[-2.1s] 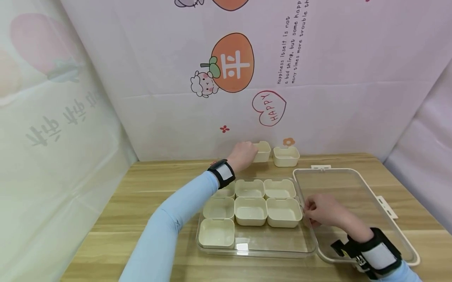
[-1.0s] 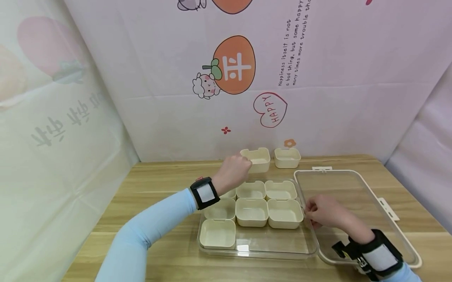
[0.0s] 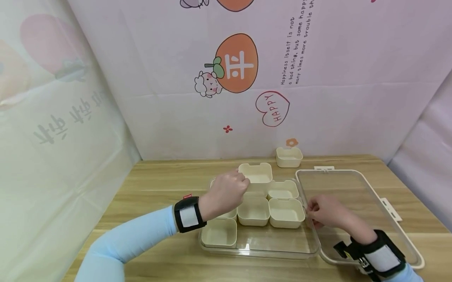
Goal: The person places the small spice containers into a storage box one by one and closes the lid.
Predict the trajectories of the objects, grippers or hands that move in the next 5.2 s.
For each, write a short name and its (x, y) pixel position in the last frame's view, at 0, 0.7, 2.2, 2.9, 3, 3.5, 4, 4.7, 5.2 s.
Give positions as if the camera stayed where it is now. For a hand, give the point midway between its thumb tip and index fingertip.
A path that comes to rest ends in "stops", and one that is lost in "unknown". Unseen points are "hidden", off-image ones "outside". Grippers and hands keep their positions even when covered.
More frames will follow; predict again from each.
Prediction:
small cream spice container: (256, 177) (251, 187) (249, 211) (255, 226) (256, 227) (257, 232) stops
left hand: (244, 186) (241, 194) (238, 221) (240, 236) (240, 237) (242, 241) (243, 243) (244, 245) (245, 246)

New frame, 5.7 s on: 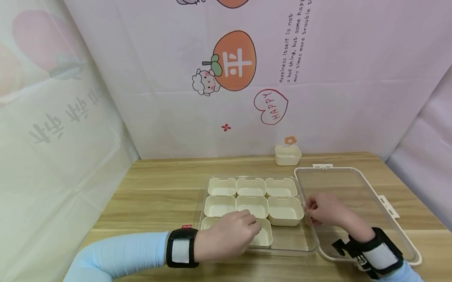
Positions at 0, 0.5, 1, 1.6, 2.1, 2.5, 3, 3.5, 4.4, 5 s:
left hand: (257, 231) (263, 208) (270, 182) (281, 161) (283, 152) (284, 152) (288, 153) stops

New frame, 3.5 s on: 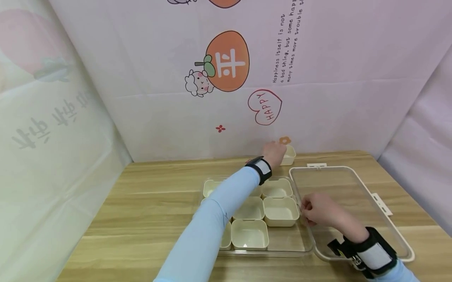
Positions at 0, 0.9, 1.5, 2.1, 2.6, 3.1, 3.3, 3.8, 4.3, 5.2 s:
small cream spice container: (288, 156) (288, 157) (286, 157) (288, 154) (289, 153) (287, 155) (284, 157) (280, 162) (280, 172) (280, 190)
left hand: (284, 155) (282, 157) (282, 155) (284, 153) (284, 153) (279, 156) (277, 159) (270, 165) (266, 176) (260, 195)

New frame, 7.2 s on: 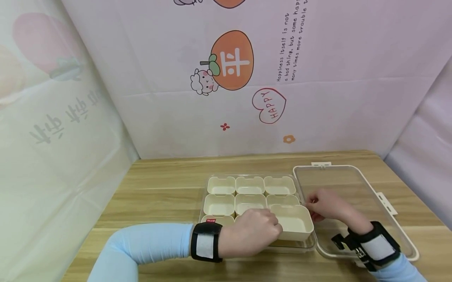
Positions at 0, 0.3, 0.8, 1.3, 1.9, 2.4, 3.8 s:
small cream spice container: (292, 222) (294, 226) (294, 229) (292, 231) stops
left hand: (272, 229) (274, 233) (276, 238) (277, 241) (277, 244) (277, 245) (227, 193)
right hand: (310, 210) (310, 211) (310, 211) (310, 211) (310, 211) (310, 211) (329, 195)

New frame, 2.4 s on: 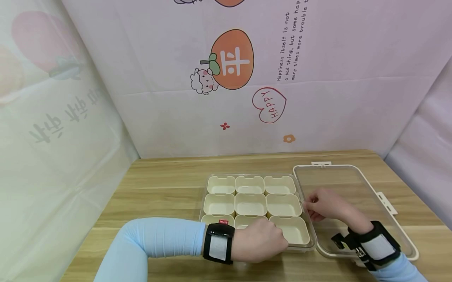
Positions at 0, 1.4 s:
left hand: (277, 245) (227, 192)
right hand: (310, 210) (329, 194)

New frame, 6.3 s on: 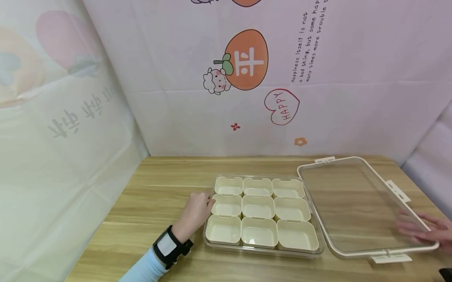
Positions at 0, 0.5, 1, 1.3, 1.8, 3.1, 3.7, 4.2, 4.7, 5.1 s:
clear lid with cream rim and latches: (362, 206) (361, 197) (358, 190) (357, 189) (359, 188) (375, 177) (363, 180) (349, 184) (339, 186) (330, 189)
right hand: (417, 223) (415, 210) (416, 199) (415, 197) (422, 191) (445, 180) (428, 176) (408, 174) (395, 172) (381, 172)

